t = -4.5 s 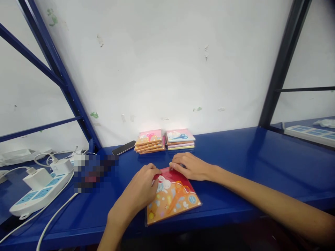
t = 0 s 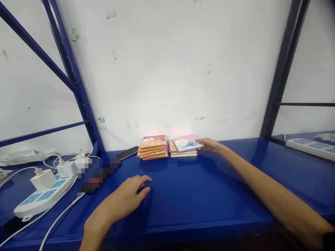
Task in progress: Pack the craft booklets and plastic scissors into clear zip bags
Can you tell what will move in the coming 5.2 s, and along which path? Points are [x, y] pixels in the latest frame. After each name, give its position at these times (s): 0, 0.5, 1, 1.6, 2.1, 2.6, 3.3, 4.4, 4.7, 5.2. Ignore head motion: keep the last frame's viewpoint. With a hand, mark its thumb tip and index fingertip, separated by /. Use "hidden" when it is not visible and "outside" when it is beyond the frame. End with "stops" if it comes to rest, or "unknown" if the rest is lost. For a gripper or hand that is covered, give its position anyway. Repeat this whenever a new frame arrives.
pink craft paper stack: [184, 144] [181, 161] [186, 171] [184, 169] [188, 172] [180, 159] [171, 155] [187, 164] [190, 164] [192, 169]
white and blue booklet cover: [189, 144] [188, 167] [195, 176] [197, 174] [202, 175] [198, 158] [183, 152] [211, 160] [215, 159] [216, 162]
blue plastic scissors: [191, 144] [193, 165] [198, 173] [199, 172] [200, 171] [188, 154] [179, 148] [197, 153] [201, 151] [203, 157]
clear zip bag: [187, 144] [184, 163] [189, 173] [187, 171] [190, 173] [183, 159] [222, 149] [231, 148] stops
left hand: [149, 187]/[153, 182] [165, 172]/[164, 158] [162, 172]/[167, 165] [155, 169]/[158, 169] [173, 172]/[174, 176] [165, 165]/[165, 165] [154, 164]/[156, 160] [172, 172]/[171, 167] [178, 173]/[176, 168] [185, 182]/[186, 175]
right hand: [193, 142]/[196, 145] [193, 150]/[196, 153] [192, 157]/[193, 158] [193, 156]/[192, 157] [191, 153]/[187, 156] [190, 160]/[193, 165] [228, 144]/[233, 143] [191, 151]/[187, 151] [194, 148]/[189, 147] [191, 151]/[188, 151]

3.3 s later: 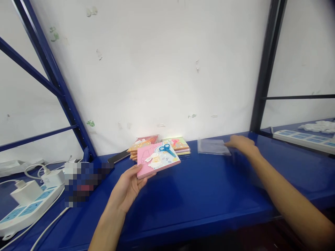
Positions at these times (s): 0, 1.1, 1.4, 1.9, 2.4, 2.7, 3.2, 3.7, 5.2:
pink craft paper stack: [156, 158] [173, 166] [177, 165] [180, 169] [182, 171] [168, 162] [144, 177] [148, 176] [150, 174]
white and blue booklet cover: [164, 155] [184, 165] [187, 163] [191, 165] [193, 154] [204, 147] [196, 169] stops
blue plastic scissors: [167, 149] [186, 153] [188, 151] [190, 156] [195, 145] [206, 138] [198, 157] [210, 158] [210, 158]
green craft paper stack: [174, 142] [174, 142] [174, 142] [174, 142] [174, 142] [174, 142] [174, 142] [174, 142] [168, 153]
orange rabbit booklet cover: [180, 144] [180, 144] [180, 144] [180, 144] [180, 144] [180, 144] [180, 144] [180, 144] [179, 156]
pink plastic scissors: [175, 142] [175, 142] [175, 142] [175, 142] [175, 142] [175, 142] [175, 142] [175, 142] [170, 147]
clear zip bag: [176, 143] [176, 143] [176, 143] [176, 143] [176, 143] [176, 143] [176, 143] [176, 143] [172, 153]
left hand: [145, 166]/[147, 162] [163, 173]/[163, 168] [169, 174]/[169, 168] [176, 182]/[178, 175] [177, 181]/[177, 173] [158, 171]/[157, 164] [131, 180]/[132, 178] [146, 189]/[137, 167] [153, 166]/[146, 152]
right hand: [219, 141]/[224, 140] [182, 150]/[179, 150] [184, 147]/[181, 146] [182, 150]/[179, 150] [191, 137]/[183, 133] [199, 131]/[192, 129] [194, 156]/[195, 155] [207, 148]/[209, 148] [178, 135]/[183, 138]

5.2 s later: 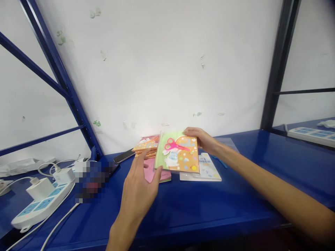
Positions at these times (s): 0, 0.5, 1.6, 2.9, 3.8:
green craft paper stack: [173, 152] [171, 158] [162, 160] [156, 159] [165, 150]
orange rabbit booklet cover: [184, 155] [183, 163] [175, 158] [169, 159] [165, 156]
pink plastic scissors: [174, 146] [171, 150] [163, 159] hidden hidden
clear zip bag: [177, 152] [175, 159] [195, 154] [181, 141] [181, 141]
left hand: [158, 166]/[150, 151] [146, 166]/[148, 163] [153, 167]/[155, 163] [148, 166]/[150, 159] [146, 157]/[155, 154]
right hand: [182, 133]/[188, 137] [183, 138]/[186, 141] [189, 134]/[187, 136] [172, 153]/[178, 158] [175, 146]/[173, 149]

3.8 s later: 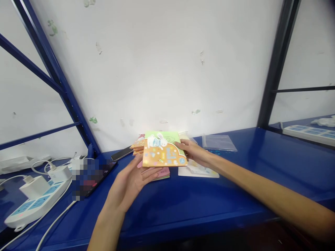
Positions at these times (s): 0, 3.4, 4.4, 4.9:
green craft paper stack: [163, 146] [152, 208] stops
orange rabbit booklet cover: [164, 153] [210, 191] stops
pink plastic scissors: hidden [173, 161] [170, 160] [180, 138]
left hand: [144, 154]/[153, 151] [124, 181]/[122, 174] [127, 146]/[129, 147] [125, 147]/[128, 148]
right hand: [173, 143]/[172, 147] [180, 163]/[170, 161] [177, 162]/[169, 159] [186, 139]/[179, 135]

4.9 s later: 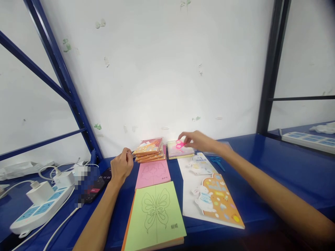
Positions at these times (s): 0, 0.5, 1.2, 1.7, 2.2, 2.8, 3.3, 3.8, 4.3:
pink plastic scissors: [181, 144] [221, 157] stops
left hand: [129, 153]/[131, 154] [129, 152]/[131, 154] [130, 153]/[130, 163] stops
right hand: [187, 146]/[180, 141] [214, 142]/[218, 144] [227, 130]/[228, 137] [224, 126]/[223, 136] [223, 126]/[221, 136] [211, 127]/[213, 139] [214, 127]/[219, 139] [214, 128]/[217, 140] [213, 129]/[216, 140]

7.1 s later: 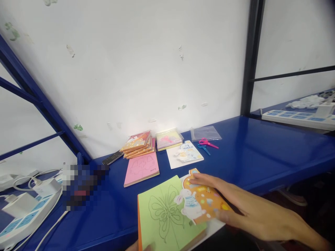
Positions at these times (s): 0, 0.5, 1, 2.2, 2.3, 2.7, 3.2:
green craft paper stack: hidden hidden [165, 178] [173, 173] [175, 174] [170, 172] [162, 170]
orange rabbit booklet cover: [203, 202] [196, 210] [189, 173] [188, 173] [190, 173] [185, 169] [179, 166]
right hand: [218, 216]/[198, 177] [210, 226]/[188, 195] [194, 168]/[191, 149] [188, 174]/[180, 163] [193, 167]/[182, 159] [200, 123]/[203, 129] [207, 130]/[217, 128]

